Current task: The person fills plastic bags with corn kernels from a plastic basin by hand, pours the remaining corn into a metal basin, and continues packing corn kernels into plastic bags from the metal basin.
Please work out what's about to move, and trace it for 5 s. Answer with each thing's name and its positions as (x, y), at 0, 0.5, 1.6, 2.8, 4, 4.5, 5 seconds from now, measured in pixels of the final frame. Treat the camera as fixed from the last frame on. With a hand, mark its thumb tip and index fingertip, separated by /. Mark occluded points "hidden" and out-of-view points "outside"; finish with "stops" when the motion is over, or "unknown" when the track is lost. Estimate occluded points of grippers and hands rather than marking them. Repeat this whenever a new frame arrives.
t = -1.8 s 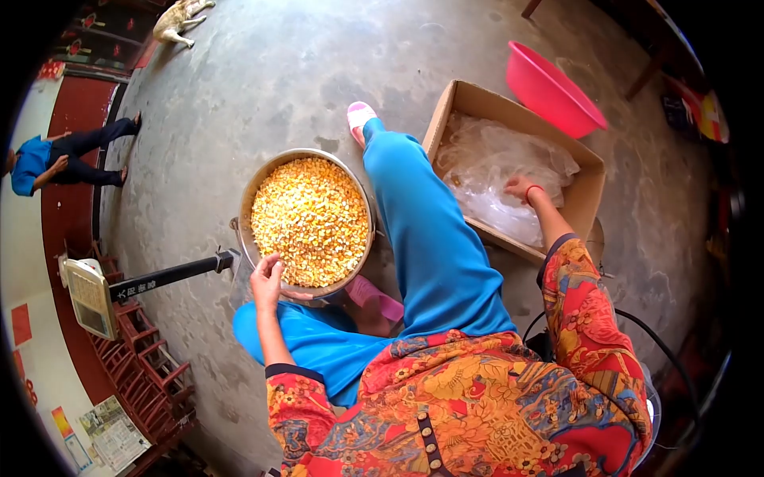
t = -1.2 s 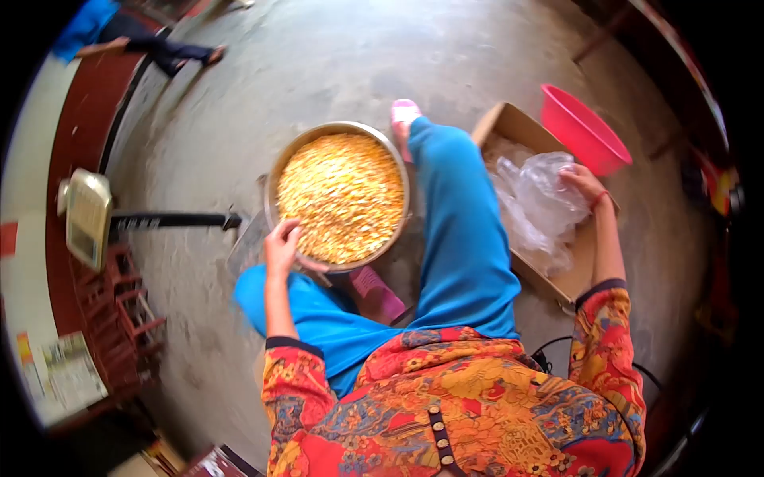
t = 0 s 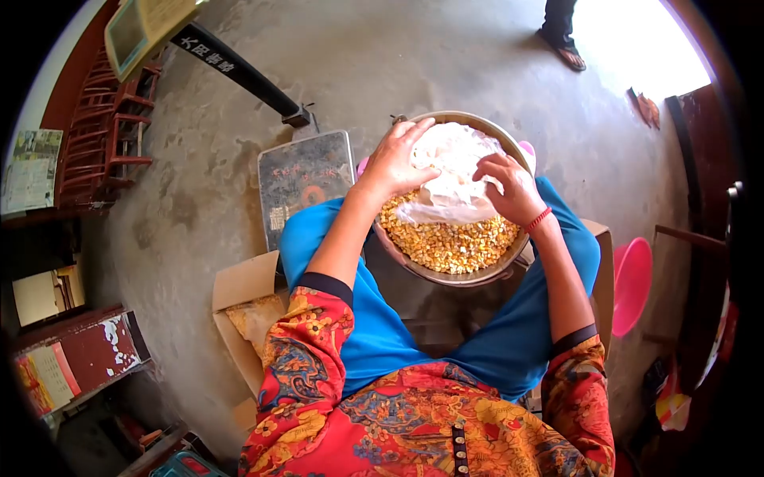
clear plastic bag: (451, 174) (460, 187) (455, 178) (459, 173) (444, 212) (424, 228) (434, 232)
left hand: (430, 161)/(430, 117) (435, 151)/(434, 158) (436, 165)/(434, 176) (432, 176)/(431, 179) (398, 136)/(411, 147) (415, 161)/(413, 161) (416, 154)/(418, 151)
right hand: (489, 185)/(481, 180) (495, 181)/(476, 170) (468, 226)/(452, 213) (473, 186)/(465, 157) (455, 181)/(450, 179) (482, 140)/(474, 148) (427, 196)/(421, 182)

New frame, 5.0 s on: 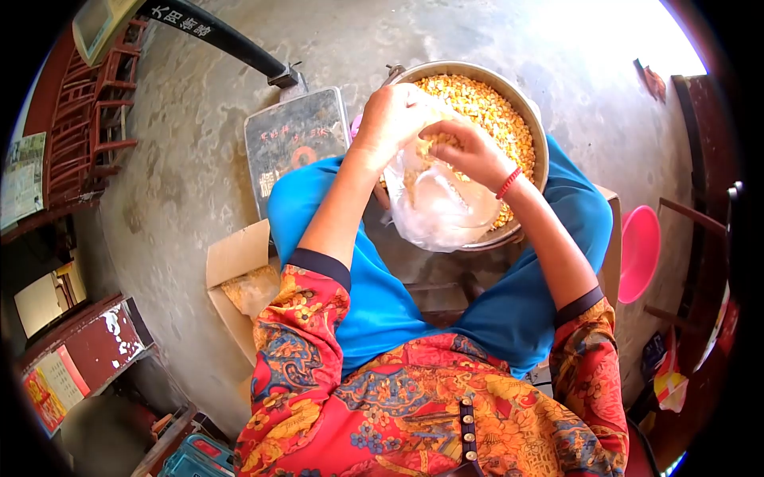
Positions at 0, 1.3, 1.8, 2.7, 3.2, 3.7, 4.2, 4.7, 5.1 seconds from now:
clear plastic bag: (439, 191) (448, 120) (451, 116) (454, 123) (479, 111) (482, 123) (479, 121) (467, 134) (473, 123)
left hand: (417, 104)/(419, 102) (410, 107)/(438, 103) (389, 103)/(403, 80) (405, 111)/(420, 96) (428, 113)/(426, 74) (437, 125)/(445, 87) (413, 125)/(424, 88) (417, 132)/(429, 90) (415, 124)/(423, 85)
right hand: (431, 150)/(423, 135) (485, 157)/(463, 136) (495, 134)/(484, 131) (480, 143)/(484, 151) (456, 157)/(452, 154) (423, 192)/(415, 179) (421, 164)/(419, 176) (452, 113)/(442, 110) (420, 196)/(407, 193)

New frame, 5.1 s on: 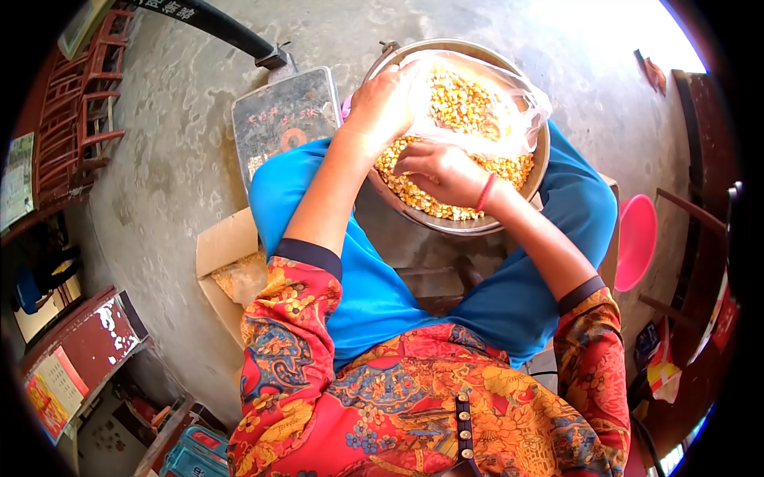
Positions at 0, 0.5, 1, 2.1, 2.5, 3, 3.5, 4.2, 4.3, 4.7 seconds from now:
clear plastic bag: (473, 103) (474, 103) (476, 91) (474, 104) (472, 102) (474, 86) (467, 93) (477, 94) stops
left hand: (411, 103)/(420, 62) (414, 98)/(423, 66) (404, 95)/(418, 59) (421, 89)/(425, 62) (429, 98)/(426, 65) (415, 94)/(432, 61) (415, 96)/(433, 58) (425, 89)/(437, 60) (417, 89)/(426, 56) (417, 88)/(419, 46)
right hand: (416, 178)/(402, 176) (425, 177)/(427, 170) (440, 113)/(433, 134) (416, 183)/(404, 171) (416, 175)/(425, 170) (443, 98)/(436, 117) (496, 66)/(498, 57) (419, 174)/(405, 161) (424, 186)/(415, 174) (418, 177)/(424, 173)

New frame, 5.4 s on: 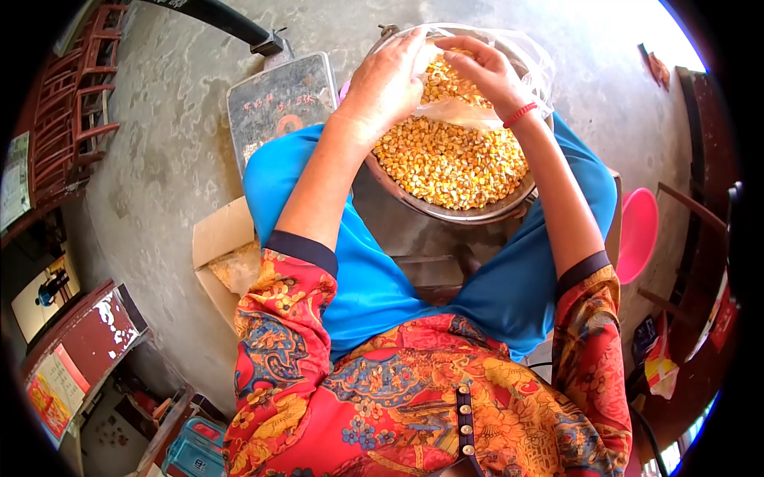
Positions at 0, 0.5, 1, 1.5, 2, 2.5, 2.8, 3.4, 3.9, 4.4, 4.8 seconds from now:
clear plastic bag: (463, 86) (476, 77) (476, 75) (476, 75) (467, 79) (467, 73) (478, 79) (475, 77) (476, 64) (468, 81) (470, 72)
left hand: (416, 70)/(420, 27) (418, 69)/(421, 26) (423, 73)/(435, 43) (424, 74)/(424, 34) (414, 81)/(430, 32) (428, 57)/outside (417, 73)/(407, 35) (412, 53)/(401, 42) (410, 59)/(399, 41) (408, 49)/(399, 38) (417, 47)/(402, 40)
right hand: (447, 56)/(440, 51) (429, 169)/(414, 161) (425, 183)/(419, 167) (413, 136)/(415, 150) (485, 48)/(476, 58) (489, 98)/(478, 93) (404, 152)/(377, 131) (406, 155)/(410, 150) (449, 83)/(440, 103) (433, 63)/(421, 64) (448, 132)/(445, 143)

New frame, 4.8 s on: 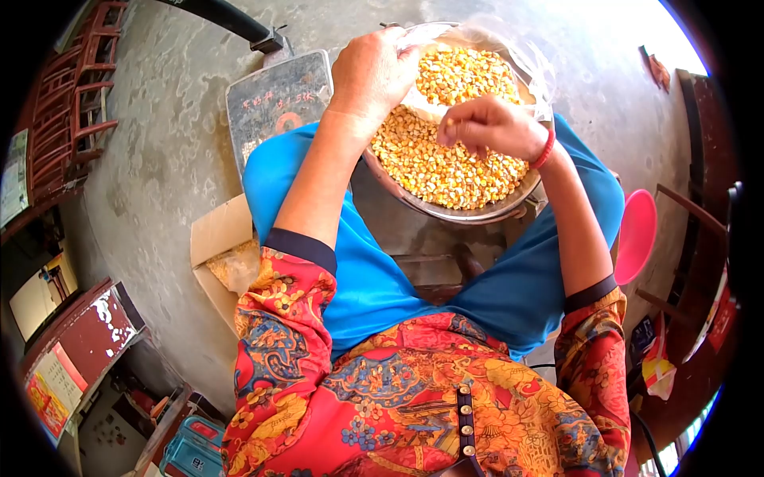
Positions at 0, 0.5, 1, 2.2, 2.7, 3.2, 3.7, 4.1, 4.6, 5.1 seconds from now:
right hand: (450, 132)/(446, 142) (427, 180)/(412, 163) (415, 139)/(418, 145) (420, 166)/(402, 151) (420, 170)/(428, 167) (444, 78)/(435, 101) (459, 104)/(462, 84) (490, 81)/(495, 87) (443, 161)/(441, 156) (425, 178)/(421, 166)

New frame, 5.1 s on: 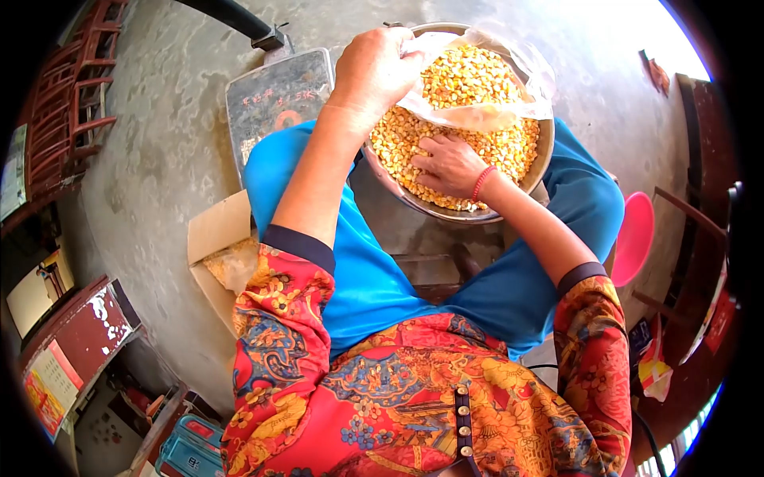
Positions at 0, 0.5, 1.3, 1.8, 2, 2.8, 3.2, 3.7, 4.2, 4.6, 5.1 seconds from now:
clear plastic bag: (473, 78) (476, 79) (464, 84) (474, 79) (480, 79) (488, 77) (483, 75) (481, 71) (481, 74) (477, 58) (500, 67)
left hand: (419, 53)/(410, 44) (422, 50)/(413, 44) (418, 51)/(411, 45) (430, 21)/(439, 23) outside/(443, 7) (430, 31)/(435, 43) (422, 32)/(427, 42) (422, 38)/(417, 37) (421, 38)/(423, 42) (418, 44)/(421, 40) (432, 44)/(427, 48)
right hand: (426, 177)/(422, 166) (421, 136)/(421, 153) (455, 73)/(445, 71) (501, 101)/(497, 55) (505, 106)/(505, 49) (422, 160)/(405, 147) (420, 173)/(422, 163) (422, 137)/(422, 156) (465, 58)/(463, 56) (469, 78)/(463, 76) (418, 148)/(405, 134)

